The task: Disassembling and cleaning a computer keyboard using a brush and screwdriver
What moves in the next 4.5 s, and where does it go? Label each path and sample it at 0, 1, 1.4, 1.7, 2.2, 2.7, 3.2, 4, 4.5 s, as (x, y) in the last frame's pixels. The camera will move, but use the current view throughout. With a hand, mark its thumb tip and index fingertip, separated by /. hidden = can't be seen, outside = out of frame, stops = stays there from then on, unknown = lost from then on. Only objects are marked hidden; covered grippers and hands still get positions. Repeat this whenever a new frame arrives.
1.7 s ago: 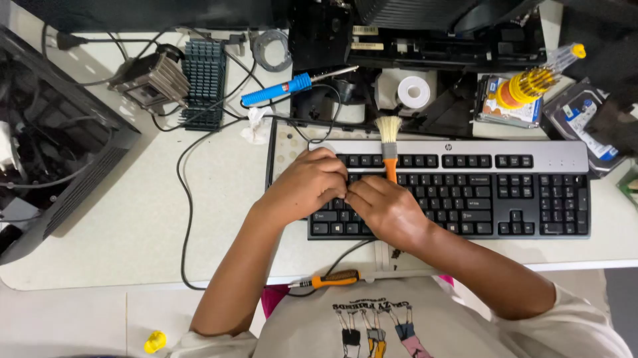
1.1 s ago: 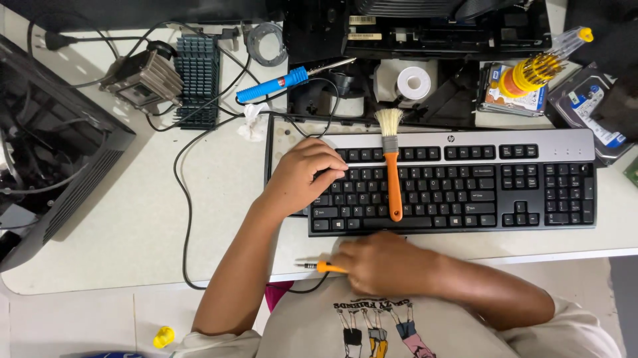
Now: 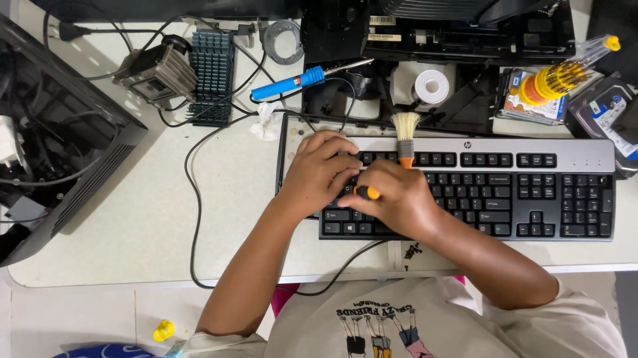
orange and black screwdriver: (367, 192) (392, 189) (380, 190) (390, 196) (394, 192) (385, 190) (377, 188) stops
left hand: (357, 168)/(357, 168) (351, 202)/(349, 188) stops
right hand: (341, 201)/(360, 184) (375, 186)/(393, 183) (353, 177)/(370, 189) (372, 195)/(379, 197) (376, 193)/(382, 192) (388, 190)/(383, 209) (373, 191)/(375, 191) (382, 191)/(379, 201) (384, 191)/(390, 193)

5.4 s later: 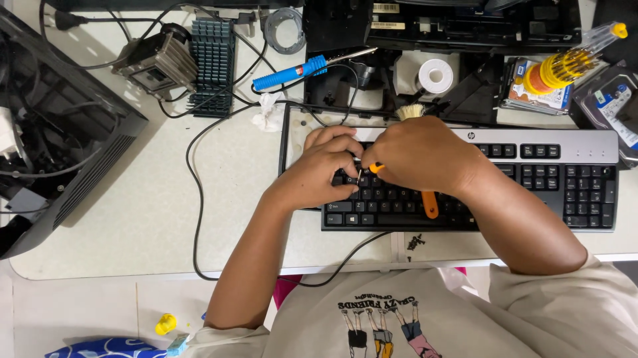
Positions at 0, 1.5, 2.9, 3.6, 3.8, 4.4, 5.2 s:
right hand: (382, 175)/(380, 169) (394, 180)/(393, 181) (390, 170)/(383, 186) (364, 175)/(369, 185) (362, 170)/(370, 187) (382, 160)/(391, 176) (373, 169)/(381, 185)

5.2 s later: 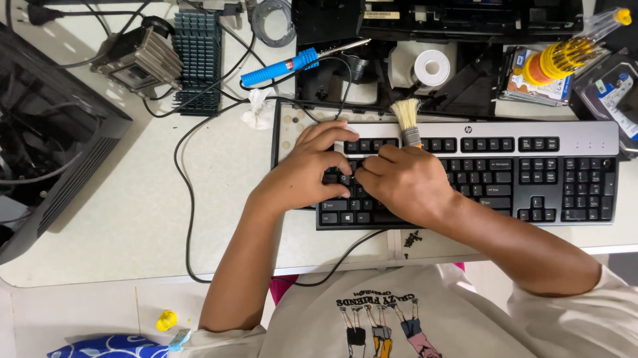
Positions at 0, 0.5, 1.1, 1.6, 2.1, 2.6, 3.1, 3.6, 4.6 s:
orange and black screwdriver: hidden hidden (369, 178) (410, 161) (448, 144) (472, 149) stops
orange-handled paintbrush: (413, 144) (413, 144) (413, 144) (413, 144) (413, 144) (447, 169) (438, 193) (441, 180) (413, 132)
left hand: (349, 196)/(348, 175) (350, 189)/(346, 175) (351, 189)/(349, 175) (360, 183)/(354, 172) (369, 164)/(371, 154) (373, 164)/(372, 152) (328, 136)/(333, 117) (325, 135)/(329, 116) (349, 168)/(352, 157)
right hand: (368, 168)/(377, 183) (366, 167)/(367, 188) (365, 169)/(371, 182) (424, 132)/(424, 129) (439, 145)/(442, 139) (419, 181)/(428, 167) (431, 197)/(424, 186) (427, 179)/(429, 169) (411, 143)/(411, 128)

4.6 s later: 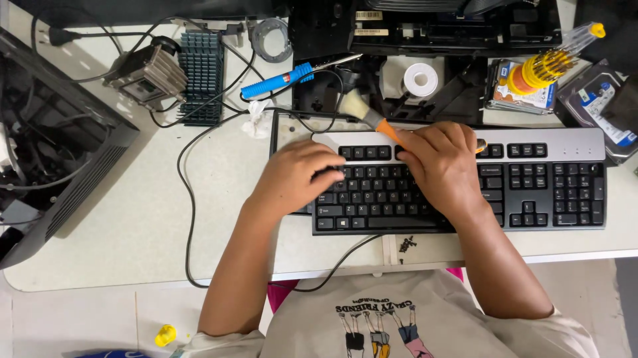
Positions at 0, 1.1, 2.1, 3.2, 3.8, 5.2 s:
orange-handled paintbrush: (391, 132) (357, 191) (377, 206) (371, 205) (407, 190) (377, 133)
small black keycap: hidden (323, 134) (324, 135) hidden hidden (338, 186)
left hand: (342, 173)/(345, 163) (319, 135)/(325, 126) (320, 136)/(326, 126) (349, 152)/(342, 145) (345, 151)/(341, 139) (340, 190)/(335, 183)
right hand: (402, 151)/(401, 136) (363, 210)/(363, 197) (402, 191)/(384, 191) (392, 214)/(375, 202) (456, 202)/(428, 192) (346, 183)/(349, 183)

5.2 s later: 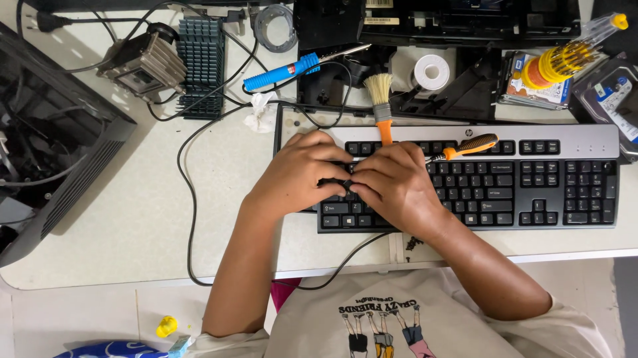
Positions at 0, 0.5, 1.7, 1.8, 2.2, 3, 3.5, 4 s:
left hand: (349, 189)/(343, 181) (346, 183)/(342, 179) (341, 186)/(340, 181) (340, 179)/(341, 174) (334, 177)/(347, 161) (333, 185)/(342, 143) (330, 191)/(334, 180) (335, 193)/(333, 182)
right hand: (354, 182)/(357, 182) (356, 177)/(356, 182) (360, 185)/(351, 189) (398, 170)/(383, 168) (450, 154)/(449, 145) (332, 168)/(331, 175) (362, 181)/(371, 192) (359, 177)/(359, 194)

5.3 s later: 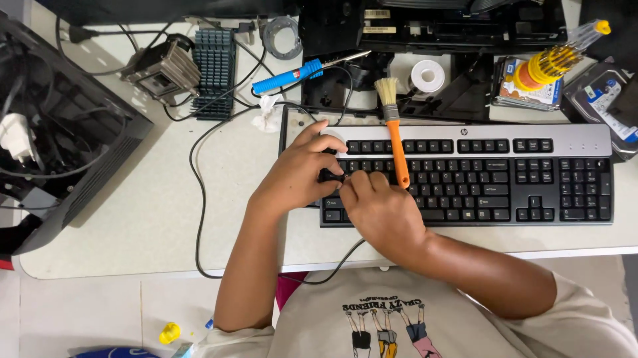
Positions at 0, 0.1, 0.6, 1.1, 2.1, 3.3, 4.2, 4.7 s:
orange and black screwdriver: hidden (362, 183) hidden hidden (359, 171) (364, 171) (382, 189) (377, 175)
left hand: (336, 187)/(336, 176) (337, 186)/(336, 175) (338, 187)/(337, 176) (345, 182)/(338, 178) (346, 182)/(339, 179) (345, 182)/(334, 176) (353, 184)/(351, 190) (338, 194)/(336, 172)
right hand: (364, 190)/(356, 191) (366, 187)/(358, 186) (362, 193)/(352, 185) (365, 187)/(359, 188) (360, 170)/(363, 168) (364, 167)/(352, 173) (372, 187)/(363, 182) (372, 172)/(364, 182)

